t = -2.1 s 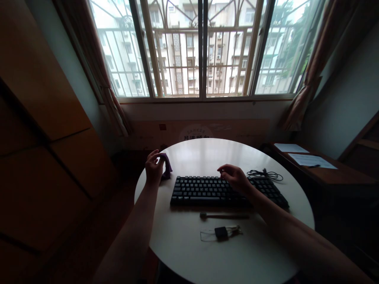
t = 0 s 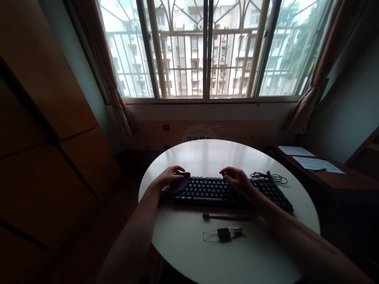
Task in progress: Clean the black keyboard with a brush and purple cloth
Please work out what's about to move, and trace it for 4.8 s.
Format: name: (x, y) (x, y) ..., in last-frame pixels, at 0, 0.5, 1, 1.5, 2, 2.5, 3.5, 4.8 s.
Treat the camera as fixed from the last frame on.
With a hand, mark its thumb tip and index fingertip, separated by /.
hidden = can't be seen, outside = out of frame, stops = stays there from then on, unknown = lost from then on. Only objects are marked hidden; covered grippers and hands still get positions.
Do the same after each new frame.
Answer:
right hand: (223, 176)/(219, 174) (227, 173)/(224, 170) (236, 166)/(233, 165) (235, 166)/(232, 165) (235, 167)/(232, 165) stops

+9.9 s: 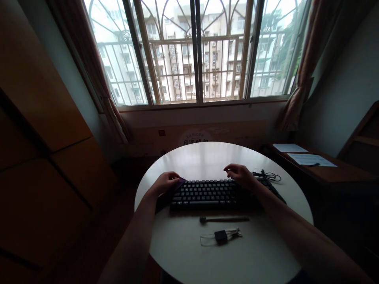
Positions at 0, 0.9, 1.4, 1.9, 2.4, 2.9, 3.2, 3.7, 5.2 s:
purple cloth: (173, 189) (172, 188) (173, 189) (175, 187) (175, 189) (178, 183) (183, 185) stops
left hand: (181, 180)/(181, 179) (180, 184)/(178, 183) (180, 183)/(180, 182) (182, 182)/(181, 182) (182, 181)/(181, 182) (182, 176)/(182, 177) (188, 179)/(187, 179) stops

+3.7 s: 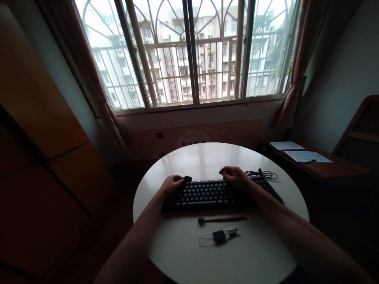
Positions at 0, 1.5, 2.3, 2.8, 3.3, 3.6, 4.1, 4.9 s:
purple cloth: (182, 185) (182, 184) (183, 185) (173, 175) (184, 186) (197, 188) (205, 185) (196, 178)
left hand: (186, 180)/(186, 180) (184, 179)/(184, 180) (185, 179)/(184, 181) (171, 166)/(172, 167) (185, 171)/(186, 168) (201, 182)/(202, 178) (204, 189)/(205, 177) (186, 171)/(188, 171)
right hand: (223, 174)/(219, 174) (222, 174)/(219, 174) (222, 175)/(218, 175) (222, 175)/(218, 174) (215, 178)/(209, 174) (206, 184)/(201, 174) (209, 183)/(209, 180) (213, 180)/(208, 176)

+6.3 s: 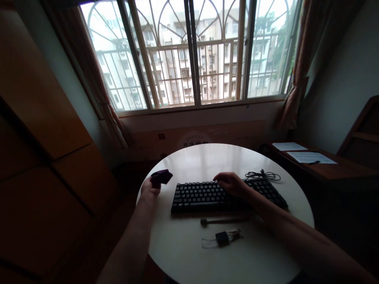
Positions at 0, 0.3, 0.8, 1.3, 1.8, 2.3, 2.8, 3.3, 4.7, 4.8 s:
purple cloth: (160, 177) (160, 176) (163, 175) (161, 177) (168, 181) (176, 187) (182, 186) (185, 188) stops
left hand: (157, 173)/(158, 172) (155, 171)/(160, 169) (151, 168)/(157, 165) (158, 173)/(159, 173) (166, 171)/(169, 170) (180, 178)/(178, 176) (184, 176)/(186, 173) (189, 183)/(187, 184) stops
right hand: (219, 182)/(214, 182) (219, 182)/(214, 182) (219, 182)/(214, 182) (220, 182)/(214, 182) (220, 183)/(214, 182) (220, 183)/(214, 182) (220, 182)/(215, 182) (221, 179)/(216, 179) (236, 169)/(231, 169) (235, 170)/(230, 170)

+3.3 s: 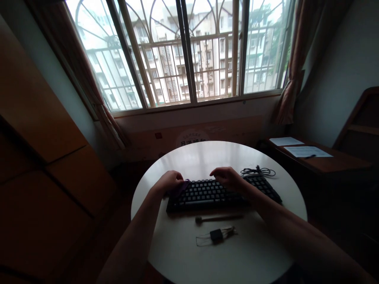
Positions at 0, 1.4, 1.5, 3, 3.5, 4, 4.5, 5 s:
right hand: (216, 178)/(211, 177) (231, 167)/(226, 166) (230, 168)/(226, 168) (229, 169)/(226, 170) stops

